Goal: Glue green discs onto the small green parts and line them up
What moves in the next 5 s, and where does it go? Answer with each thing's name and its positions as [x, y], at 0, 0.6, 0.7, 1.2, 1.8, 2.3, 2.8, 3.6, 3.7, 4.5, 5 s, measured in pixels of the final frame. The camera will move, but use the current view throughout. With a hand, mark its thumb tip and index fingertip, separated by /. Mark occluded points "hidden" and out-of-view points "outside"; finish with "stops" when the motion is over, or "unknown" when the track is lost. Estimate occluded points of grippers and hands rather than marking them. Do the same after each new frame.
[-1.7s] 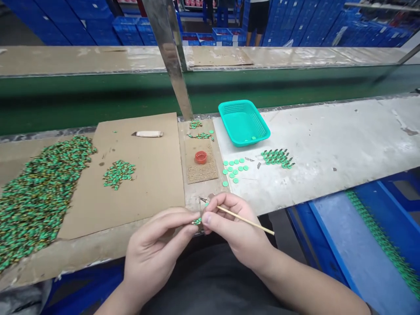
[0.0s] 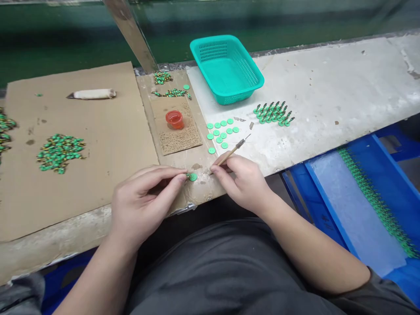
wooden stick with needle tip: [230, 153] [232, 152] [233, 152] [225, 143] [209, 143] [208, 143] [214, 136] [202, 140] [190, 140] [254, 156] [244, 164]
small green and gold figurine: [186, 176] [190, 176] [191, 175] [194, 176] [195, 179] [195, 176] [193, 176] [193, 178] [193, 178] [192, 177] [198, 173]
green disc: [193, 177] [193, 177] [193, 177] [193, 177] [195, 178] [196, 176] [196, 174] hidden hidden [195, 180] [200, 182]
left hand: [185, 176]/[188, 176] [191, 177]/[193, 177] [191, 177]/[194, 177] [193, 178]/[194, 179] [194, 178]/[191, 181] [193, 180]/[195, 180] [195, 179]/[192, 178] [194, 178]/[191, 182] [194, 178]/[191, 182] [189, 170]/[189, 177] [199, 162]/[193, 177]
right hand: [211, 167]/[213, 176] [212, 167]/[213, 174] [211, 167]/[212, 175] [201, 170]/[208, 179] [189, 172]/[190, 173] [194, 167]/[195, 174] [196, 169]/[211, 176] [187, 173]/[195, 182] [185, 172]/[193, 181] [225, 167]/[228, 180] [224, 169]/[223, 182]

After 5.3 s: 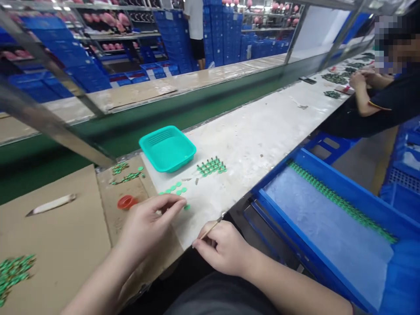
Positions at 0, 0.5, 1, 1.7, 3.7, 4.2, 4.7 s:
wooden stick with needle tip: [211, 229] [244, 212] [247, 208] [237, 226] [112, 192] [106, 193] [129, 259]
left hand: [184, 201]/[183, 206] [214, 167]/[213, 171] [191, 160]/[190, 160] [183, 194]/[177, 198] unknown
right hand: [190, 245]/[193, 252] [228, 219]/[230, 229] [235, 216]/[231, 221] [241, 247]/[228, 209] [100, 207]/[113, 215] [94, 208]/[111, 214] [119, 259]/[120, 267]

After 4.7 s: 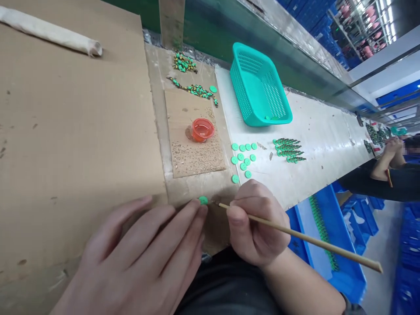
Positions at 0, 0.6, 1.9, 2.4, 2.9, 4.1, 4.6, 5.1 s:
wooden stick with needle tip: [282, 228] [280, 232] [299, 197] [243, 75] [238, 78] [277, 204] [271, 202] [287, 193]
right hand: [233, 211]/[227, 222] [222, 209]/[222, 222] [245, 185]/[238, 202] [202, 92]/[226, 125] [203, 93]/[227, 126] [222, 205]/[232, 221] [217, 203]/[231, 222] [244, 193]/[243, 210]

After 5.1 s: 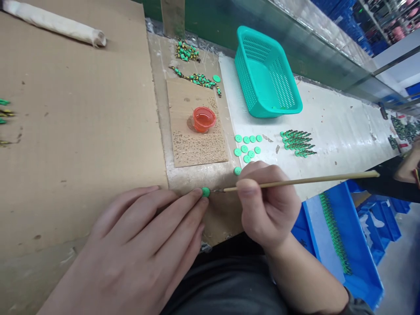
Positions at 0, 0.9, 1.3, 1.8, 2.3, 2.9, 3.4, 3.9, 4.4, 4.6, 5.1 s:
wooden stick with needle tip: [289, 182] [255, 237] [262, 240] [270, 246] [323, 286] [325, 273] [270, 234] [279, 185] [274, 184] [272, 184] [275, 170]
small green and gold figurine: hidden hidden hidden hidden hidden [261, 311] [212, 248] [217, 200] [218, 199] [220, 201] [223, 203]
right hand: [242, 181]/[241, 199] [226, 215]/[217, 224] [230, 224]/[227, 227] [237, 227]/[232, 233] unknown

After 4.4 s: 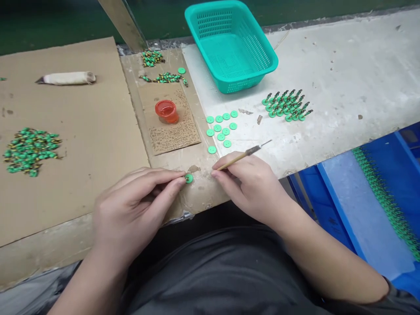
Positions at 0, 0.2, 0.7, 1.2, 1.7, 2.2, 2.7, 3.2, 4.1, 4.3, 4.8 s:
wooden stick with needle tip: [240, 157] [240, 157] [231, 142] [227, 143] [209, 143] [220, 130] [229, 138] [206, 134] [214, 128] [212, 129] [184, 131]
right hand: [213, 171]/[213, 180] [212, 172]/[213, 180] [187, 179]/[200, 193] [182, 182]/[192, 190] [180, 184]/[184, 191] [192, 175]/[197, 184] [188, 182]/[192, 189] [184, 181]/[181, 182] [191, 176]/[188, 182] [189, 177]/[186, 185] [187, 176]/[190, 185]

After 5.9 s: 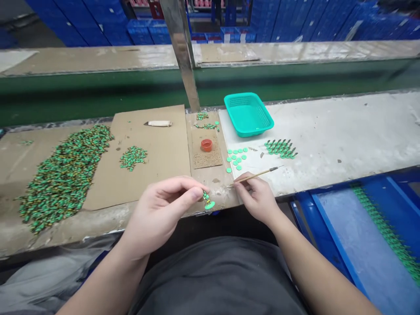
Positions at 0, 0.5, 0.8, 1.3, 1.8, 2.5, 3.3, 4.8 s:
wooden stick with needle tip: [255, 175] [268, 194] [306, 204] [319, 200] [318, 187] [290, 185] [244, 144] [212, 122]
green disc: [210, 206] [237, 179] [282, 155] hidden hidden hidden hidden hidden
small green and gold figurine: [206, 196] [233, 174] [279, 151] hidden hidden hidden hidden hidden
green disc: [228, 171] [228, 171] [228, 171] [228, 171] [224, 172] [218, 173] [204, 177] [208, 182]
left hand: [209, 186]/[206, 195] [237, 171]/[228, 175] [283, 151]/[276, 154] [283, 142]/[276, 144] [238, 164]/[237, 165] [214, 177]/[211, 178] [201, 181]/[203, 179] [201, 200]/[209, 187]
right hand: [235, 183]/[234, 187] [248, 196]/[245, 200] [289, 203]/[284, 209] [305, 200]/[301, 206] [316, 204]/[301, 192] [290, 181]/[287, 188] [229, 147]/[232, 154] [197, 132]/[203, 141]

